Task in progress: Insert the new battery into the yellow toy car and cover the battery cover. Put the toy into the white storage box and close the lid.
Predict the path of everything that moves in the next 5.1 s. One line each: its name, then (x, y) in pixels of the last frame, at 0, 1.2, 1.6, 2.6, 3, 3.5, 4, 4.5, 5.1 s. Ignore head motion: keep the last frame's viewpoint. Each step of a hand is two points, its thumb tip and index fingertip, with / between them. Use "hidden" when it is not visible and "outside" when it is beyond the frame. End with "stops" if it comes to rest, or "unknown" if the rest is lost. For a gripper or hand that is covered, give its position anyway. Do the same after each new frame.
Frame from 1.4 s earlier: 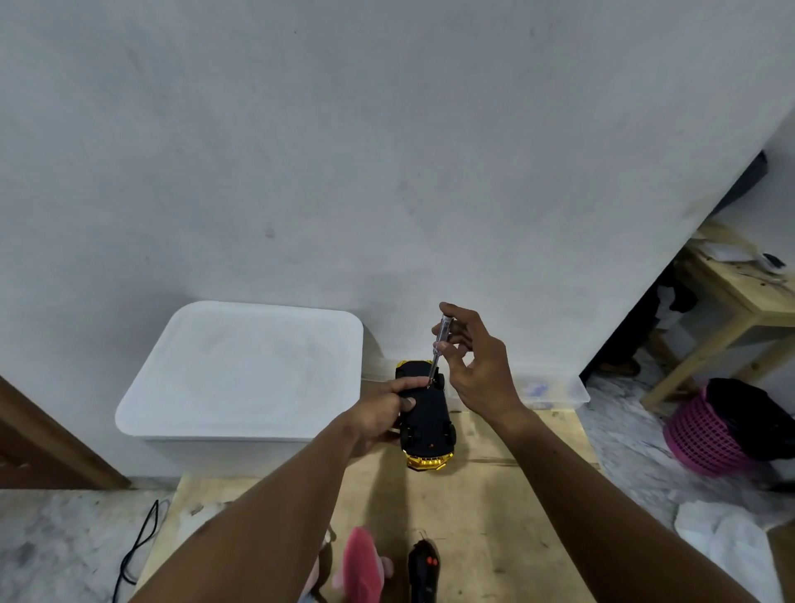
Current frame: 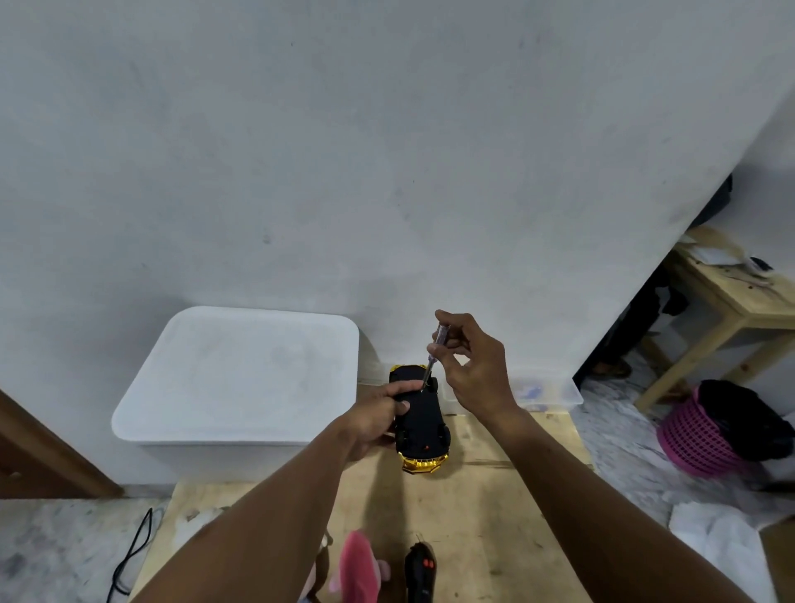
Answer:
yellow toy car: (420, 420) (422, 420) (421, 421) (413, 480) (425, 483) stops
small screwdriver: (434, 353) (435, 352) (436, 353) (483, 384) (485, 404) (471, 409) hidden hidden hidden
left hand: (403, 407)/(425, 385) (405, 408)/(427, 385) (404, 408)/(427, 386) (420, 468)/(408, 423) (443, 469)/(417, 440) (434, 451)/(426, 437) (395, 365)/(404, 351) (383, 383)/(388, 374) (384, 396)/(392, 382)
right hand: (433, 346)/(436, 316) (437, 348)/(437, 313) (433, 350)/(439, 315) (481, 373)/(489, 343) (480, 397)/(486, 366) (461, 403)/(467, 384) (406, 406)/(394, 398) (419, 386)/(415, 370) (418, 407)/(405, 386)

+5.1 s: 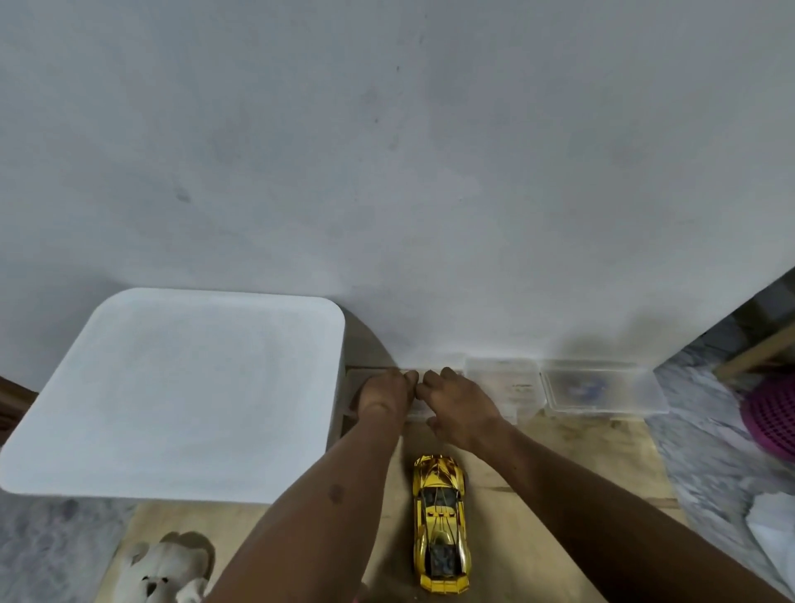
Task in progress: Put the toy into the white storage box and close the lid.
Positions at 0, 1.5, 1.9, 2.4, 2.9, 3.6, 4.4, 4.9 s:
white storage box lid: (186, 392) (215, 366) (517, 463) outside outside (613, 580) stops
cream teddy bear: (164, 579) (164, 579) (164, 579) (164, 579) (164, 579) outside (82, 372) (193, 412)
pink plush in blue overalls: outside outside outside outside outside outside (143, 337) (263, 418)
left hand: (388, 396)/(400, 376) (25, 327)/(33, 348) (359, 431)/(349, 431) (554, 599)/(514, 580) (573, 578)/(527, 562) outside/(121, 576) (74, 371)/(73, 297) (193, 397)/(184, 370)
right hand: (433, 413)/(417, 383) (328, 326)/(348, 355) (672, 456)/(676, 492) (741, 575)/(768, 599) (701, 545)/(715, 528) outside/(235, 590) (68, 329)/(156, 266) (232, 405)/(276, 369)

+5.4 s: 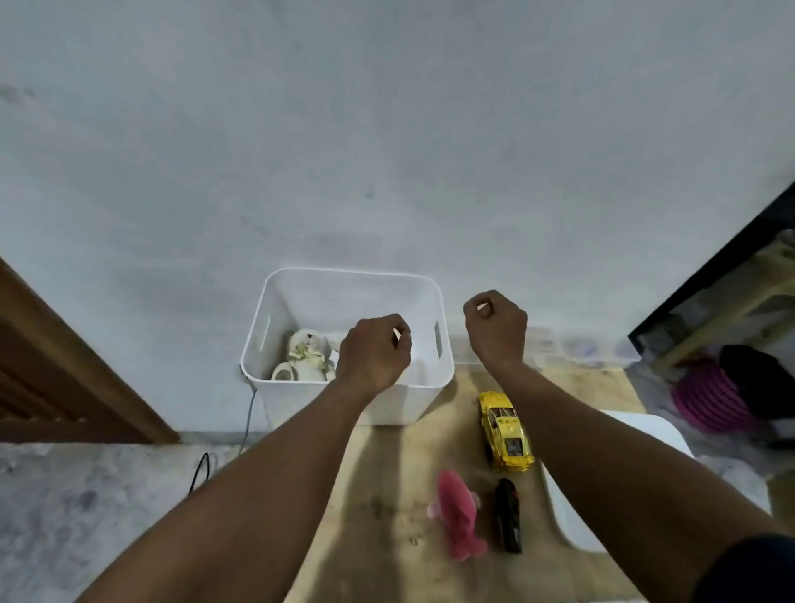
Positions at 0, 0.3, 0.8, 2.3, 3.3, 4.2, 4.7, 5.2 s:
white storage box lid: (615, 479) (615, 479) (615, 479) (615, 479) (627, 485) (555, 302) (355, 325) (358, 332)
pink plush dolphin: (457, 513) (457, 513) (466, 512) (339, 360) (339, 360) (339, 360) hidden hidden
black remote control: (508, 515) (508, 515) (511, 497) (356, 357) (356, 357) (356, 357) hidden hidden
left hand: (405, 337)/(409, 340) (473, 461)/(467, 459) (487, 488)/(461, 472) (377, 291)/(372, 284) (589, 472)/(542, 462) (459, 287)/(444, 281) (253, 320)/(254, 323) (256, 324)/(257, 327)
right hand: (473, 306)/(468, 310) (515, 448)/(514, 449) (492, 494)/(502, 470) (427, 271)/(425, 272) (692, 479)/(704, 476) (634, 291)/(638, 292) (429, 312)/(436, 316) (443, 317)/(441, 317)

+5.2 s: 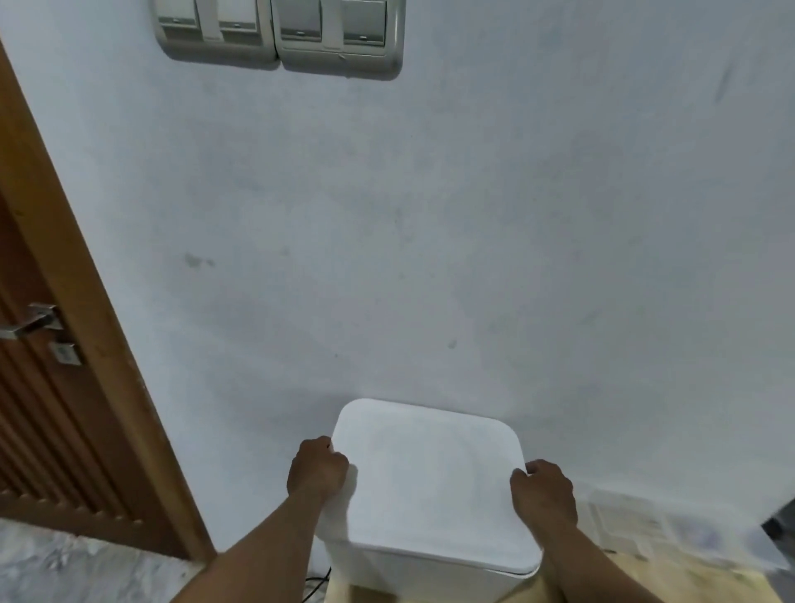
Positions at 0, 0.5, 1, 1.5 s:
left hand: (330, 460)/(331, 465) (333, 453)/(340, 447) (351, 448)/(354, 414) (350, 449)/(352, 415)
right hand: (523, 478)/(520, 477) (518, 479)/(525, 476) (516, 466)/(514, 431) (515, 469)/(515, 434)

